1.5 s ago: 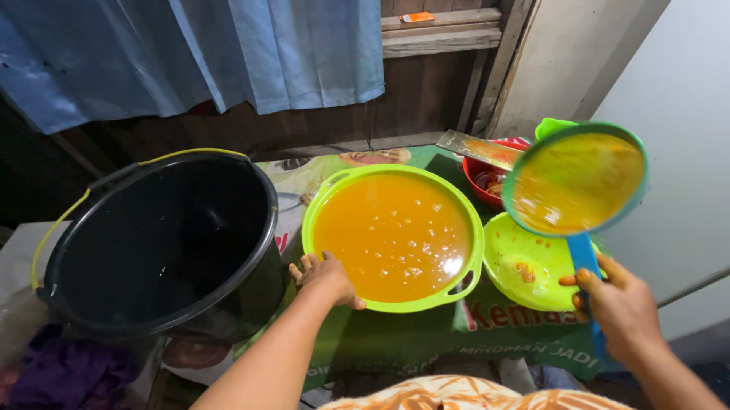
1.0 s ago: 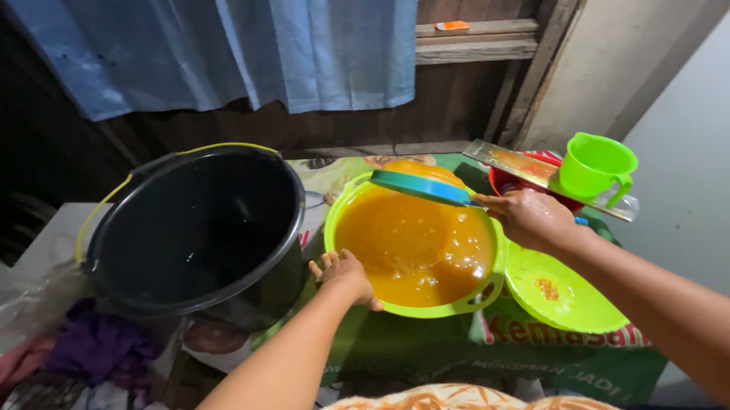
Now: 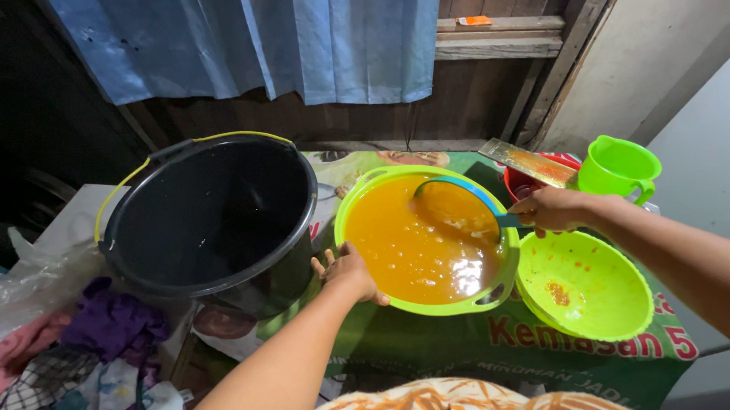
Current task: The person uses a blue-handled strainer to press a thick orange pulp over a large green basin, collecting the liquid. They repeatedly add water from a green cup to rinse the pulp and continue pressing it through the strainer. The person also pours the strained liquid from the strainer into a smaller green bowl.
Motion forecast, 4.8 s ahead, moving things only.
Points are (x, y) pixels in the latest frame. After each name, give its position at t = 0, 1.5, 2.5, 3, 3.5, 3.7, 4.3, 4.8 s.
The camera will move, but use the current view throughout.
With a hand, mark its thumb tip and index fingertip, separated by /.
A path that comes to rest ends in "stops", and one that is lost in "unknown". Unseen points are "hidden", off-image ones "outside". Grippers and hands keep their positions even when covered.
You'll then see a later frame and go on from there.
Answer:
blue-handled strainer with green rim: (462, 211) (410, 250) (425, 236) (428, 236) (431, 219) (434, 216) (442, 206) (444, 202)
right hand: (526, 219)/(511, 216) (470, 271)/(456, 272) (485, 279)/(470, 268) (486, 279)/(473, 273) (491, 269)/(475, 260) (493, 267)/(477, 253) (497, 255)/(484, 247) (502, 253)/(486, 244)

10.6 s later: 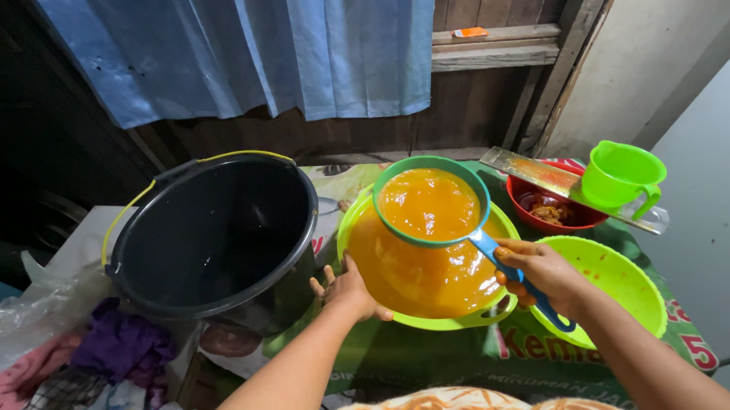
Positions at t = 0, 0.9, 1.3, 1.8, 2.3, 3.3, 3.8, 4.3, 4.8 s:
blue-handled strainer with green rim: (436, 206) (442, 201) (439, 201) (448, 199) (442, 204) (446, 199) (442, 200) (458, 199) (441, 214)
right hand: (499, 253)/(485, 245) (500, 250)/(488, 243) (499, 250)/(485, 241) (503, 250)/(488, 238) (498, 251)/(485, 244) (500, 248)/(488, 239) (500, 249)/(487, 240) (514, 242)/(502, 240) (514, 242)/(504, 249)

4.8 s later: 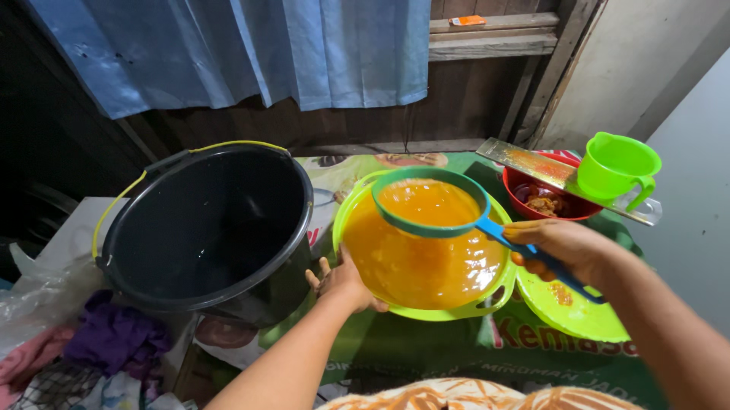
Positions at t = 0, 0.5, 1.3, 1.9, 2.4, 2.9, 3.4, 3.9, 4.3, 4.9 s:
blue-handled strainer with green rim: (437, 205) (454, 160) (442, 216) (448, 159) (414, 171) (424, 220) (450, 179) (433, 166) (417, 185) (426, 201)
right hand: (510, 233)/(500, 240) (518, 215)/(506, 211) (524, 222)/(518, 231) (502, 216)/(500, 214) (472, 233)/(464, 241) (498, 239)/(506, 248) (513, 234)/(527, 223) (481, 237)/(480, 237) (476, 244)/(472, 250) (487, 247)/(490, 255)

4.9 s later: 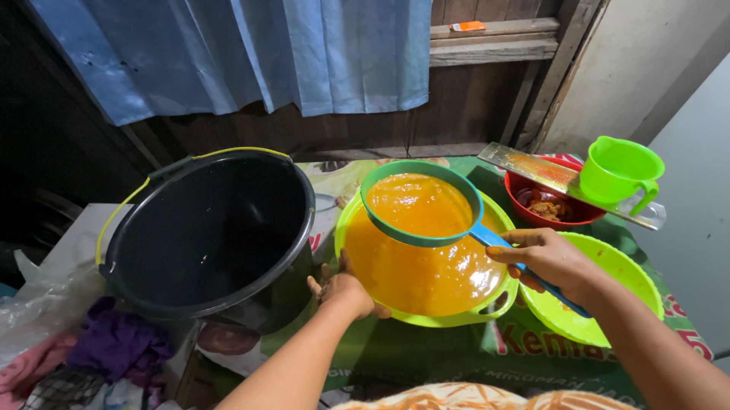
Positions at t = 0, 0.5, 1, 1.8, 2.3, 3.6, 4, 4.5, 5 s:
blue-handled strainer with green rim: (427, 206) (437, 202) (441, 192) (445, 186) (435, 188) (430, 214) (434, 216) (431, 214) (440, 207)
right hand: (488, 252)/(491, 260) (491, 259)/(507, 234) (490, 251)/(508, 228) (503, 255)/(512, 239) (503, 239)/(490, 250) (491, 261)/(494, 267) (492, 262)/(495, 270) (491, 265)/(491, 271) (497, 270)/(501, 263)

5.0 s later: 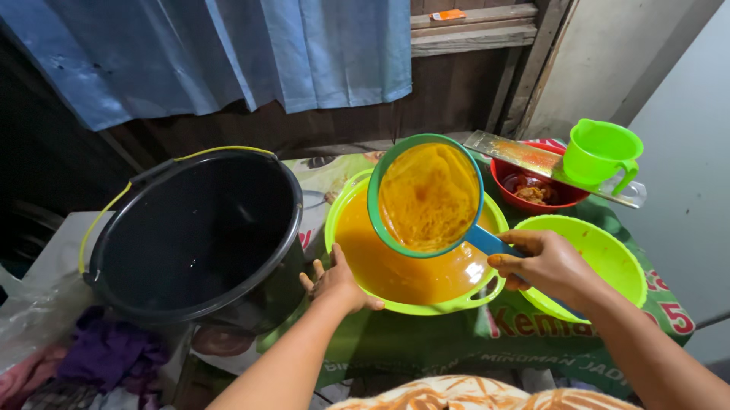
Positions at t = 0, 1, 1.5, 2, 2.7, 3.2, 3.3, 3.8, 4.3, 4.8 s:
blue-handled strainer with green rim: (430, 199) (507, 199) (575, 263) (582, 253) (565, 265) (591, 241) (603, 231) (601, 231) (560, 257) (554, 155)
right hand: (488, 259)/(492, 252) (550, 272)/(543, 266) (617, 352)/(615, 321) (612, 339)/(617, 313) (607, 345)/(610, 322) (616, 331)/(624, 313) (619, 325)/(629, 309) (613, 324)/(624, 310) (598, 339)/(607, 321) (605, 246)/(598, 229)

